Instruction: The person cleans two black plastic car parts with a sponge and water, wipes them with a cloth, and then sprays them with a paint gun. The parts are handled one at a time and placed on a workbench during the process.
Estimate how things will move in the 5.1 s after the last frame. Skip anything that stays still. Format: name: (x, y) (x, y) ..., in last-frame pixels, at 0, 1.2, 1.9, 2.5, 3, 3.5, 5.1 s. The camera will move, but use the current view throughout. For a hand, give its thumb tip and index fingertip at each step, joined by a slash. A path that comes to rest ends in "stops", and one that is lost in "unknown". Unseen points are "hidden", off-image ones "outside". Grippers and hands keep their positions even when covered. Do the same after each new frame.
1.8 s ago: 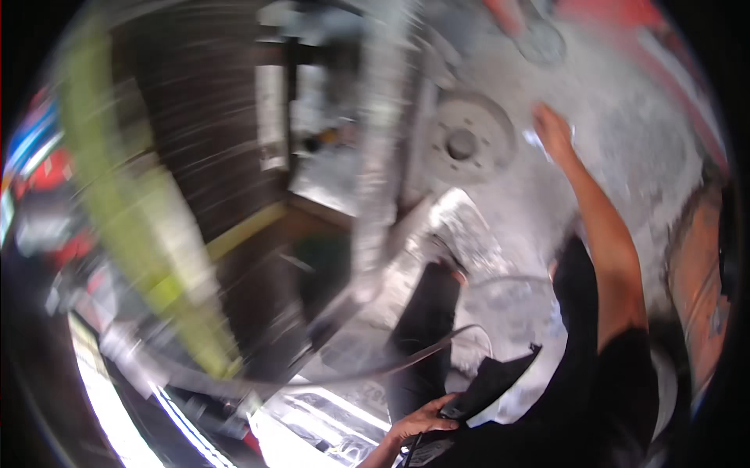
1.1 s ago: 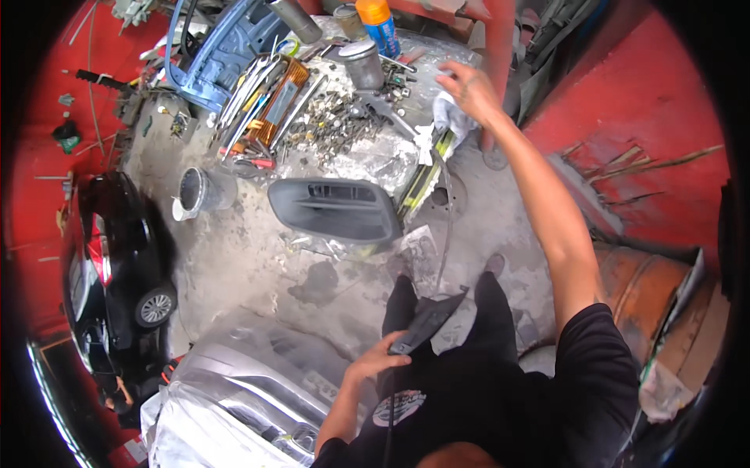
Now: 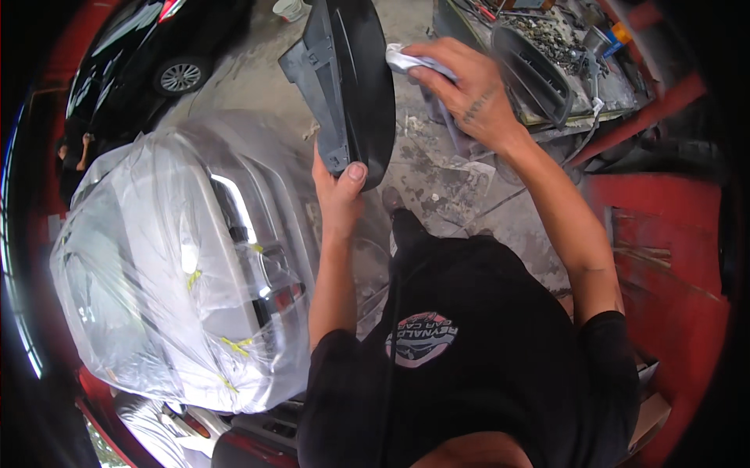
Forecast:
black plastic car door armrest panel: (349, 84) (253, 91) (280, 71) (299, 164) (382, 235) (353, 204) outside
white cloth rag: (431, 77) (279, 34) (330, 59) (385, 150) (382, 160) (378, 171) outside
left hand: (361, 161)/(340, 118) (209, 139)/(243, 118) (255, 84)/(275, 82) (295, 184)/(302, 191) (363, 243)/(377, 258) (345, 221)/(344, 227) (270, 0)/outside
right hand: (418, 76)/(415, 61) (279, 46)/(274, 41) (309, 37)/(306, 35) (385, 164)/(388, 163) (381, 211)/(380, 211) (377, 156)/(379, 157) unknown

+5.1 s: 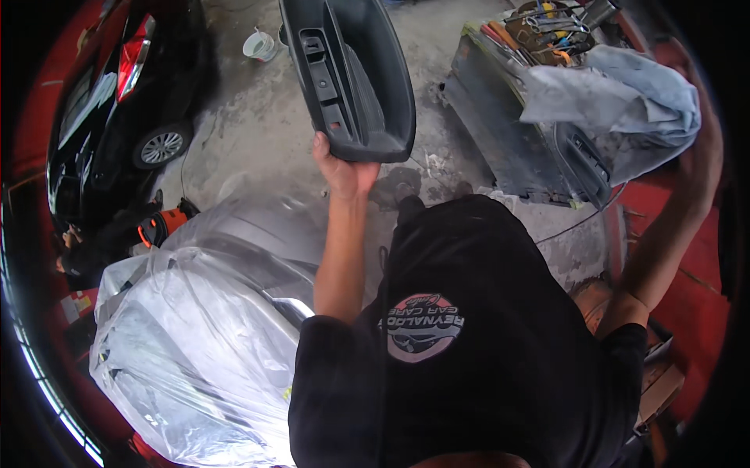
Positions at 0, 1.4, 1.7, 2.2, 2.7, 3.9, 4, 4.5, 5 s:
black plastic car door armrest panel: (350, 73) (308, 74) (322, 58) (318, 63) (323, 84) (355, 115) (354, 119) (363, 128) (372, 146)
white cloth rag: (621, 103) (363, 126) (347, 116) (360, 187) (401, 131) (440, 109) (443, 117) (445, 110) (435, 76)
left hand: (314, 133)/(337, 99) (264, 118)/(298, 85) (275, 124)/(310, 93) (275, 134)/(311, 94) (272, 140)/(323, 102) (287, 166)/(324, 149) (293, 166)/(324, 157) (294, 167)/(322, 162) (303, 180)/(333, 166)

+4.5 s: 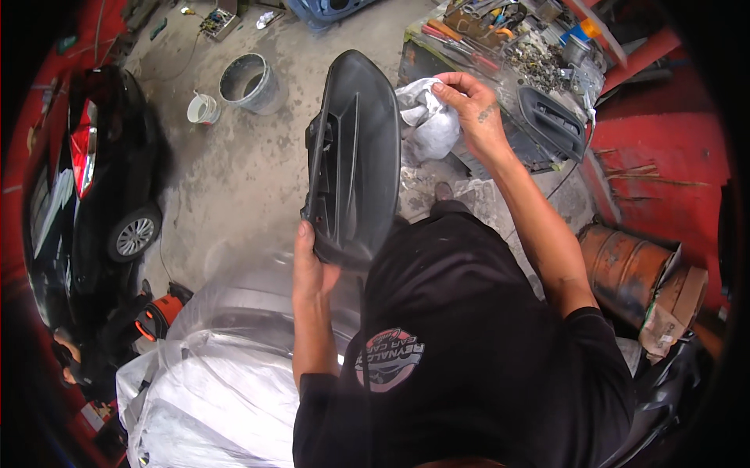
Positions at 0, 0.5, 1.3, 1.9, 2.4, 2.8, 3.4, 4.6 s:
black plastic car door armrest panel: (353, 159) (368, 174) (410, 92) (437, 75) (436, 89) (421, 96) (444, 89) (527, 57)
white cloth rag: (427, 118) (403, 88) (450, 172) (502, 159) (507, 142) (525, 118) (561, 15) (528, 37)
metal paint spray gun with cup: (574, 63) (574, 63) (574, 63) (574, 63) (574, 63) (574, 63) hidden (546, 78)
left hand: (295, 219)/(321, 205) (309, 230)/(330, 206) (360, 109)/(369, 109) (391, 69)/(398, 80) (384, 85)/(396, 98) (367, 105)/(378, 113) (400, 107)/(402, 112) (506, 37)/(496, 44)
right hand: (435, 85)/(432, 83) (404, 103)/(408, 94) (470, 167)/(456, 156) (519, 152)/(505, 145) (529, 135)/(517, 127) (549, 104)/(538, 94) outside (564, 93)/(563, 92)

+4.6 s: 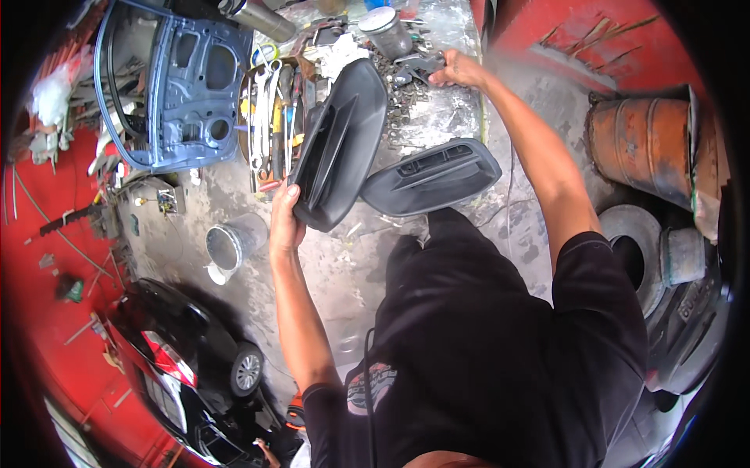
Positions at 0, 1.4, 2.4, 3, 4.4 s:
black plastic car door armrest panel: (340, 143) (437, 94) stops
metal paint spray gun with cup: (410, 58) (565, 213) (575, 238) (575, 235) (550, 215)
left hand: (294, 186)/(307, 166) (397, 84)/(389, 75) (525, 276)/(525, 280) (517, 268)/(520, 273) (537, 249)/(551, 245)
right hand: (432, 79)/(433, 72) (534, 232)/(536, 232) (550, 247)/(543, 246) (545, 233)/(540, 238) (515, 239)/(524, 231)

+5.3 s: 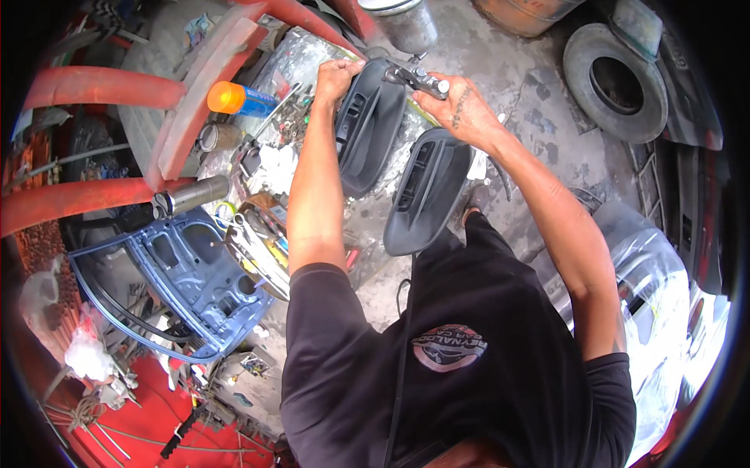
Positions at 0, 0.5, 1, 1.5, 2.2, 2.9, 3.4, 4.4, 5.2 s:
metal paint spray gun with cup: (411, 68) (400, 66) (404, 69) (398, 64) (400, 59) (488, 51) (428, 66) (407, 64) (423, 59)
left hand: (363, 64)/(362, 71) (363, 62)/(361, 73) (364, 66)/(363, 75) (374, 64)/(372, 71) (365, 68)/(362, 76) (527, 121)/(534, 115) (462, 125)/(463, 125) (356, 138)/(343, 118) (348, 134)/(339, 120)
right hand: (416, 98)/(422, 84) (407, 94)/(417, 78) (408, 97)/(420, 77) (408, 91)/(415, 77) (417, 83)/(415, 71) (499, 75)/(501, 80) (447, 88)/(447, 81) (428, 86)/(426, 70) (437, 80)/(433, 73)

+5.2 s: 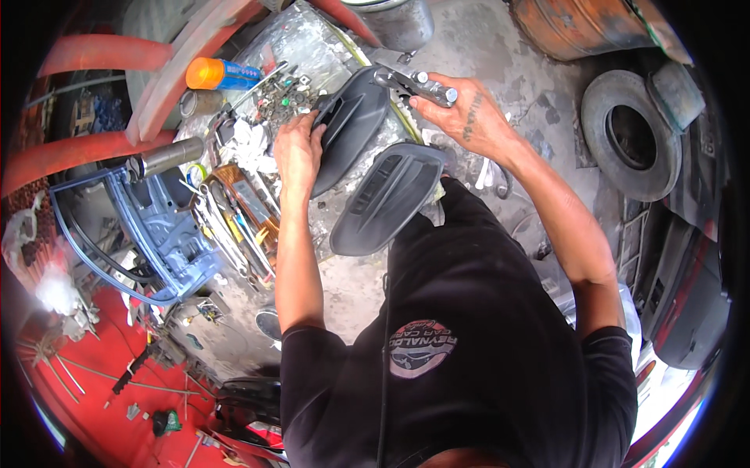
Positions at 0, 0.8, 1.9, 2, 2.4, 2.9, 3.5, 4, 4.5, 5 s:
black plastic car door armrest panel: (347, 126) (340, 125) (332, 129) stops
metal paint spray gun with cup: (410, 73) (425, 85) (500, 167) (509, 176) (537, 196) (502, 183) (458, 170) (456, 174) (473, 170) (458, 101)
left hand: (320, 126)/(315, 110) (311, 117)/(305, 105) (478, 248)/(489, 249) (481, 255)/(492, 254) (498, 264)/(508, 263) (493, 261)/(499, 261) (462, 251)/(471, 249) (460, 257)/(464, 264) (470, 250)/(477, 254) (469, 194)/(481, 188)
right hand: (417, 101)/(419, 88) (428, 119)/(439, 105) (477, 194)/(486, 191) (484, 202)/(491, 200) (512, 218)/(514, 218) (486, 221)/(495, 204) (438, 213)/(450, 195) (437, 231)/(444, 203) (456, 207)/(468, 191) (446, 141)/(461, 125)

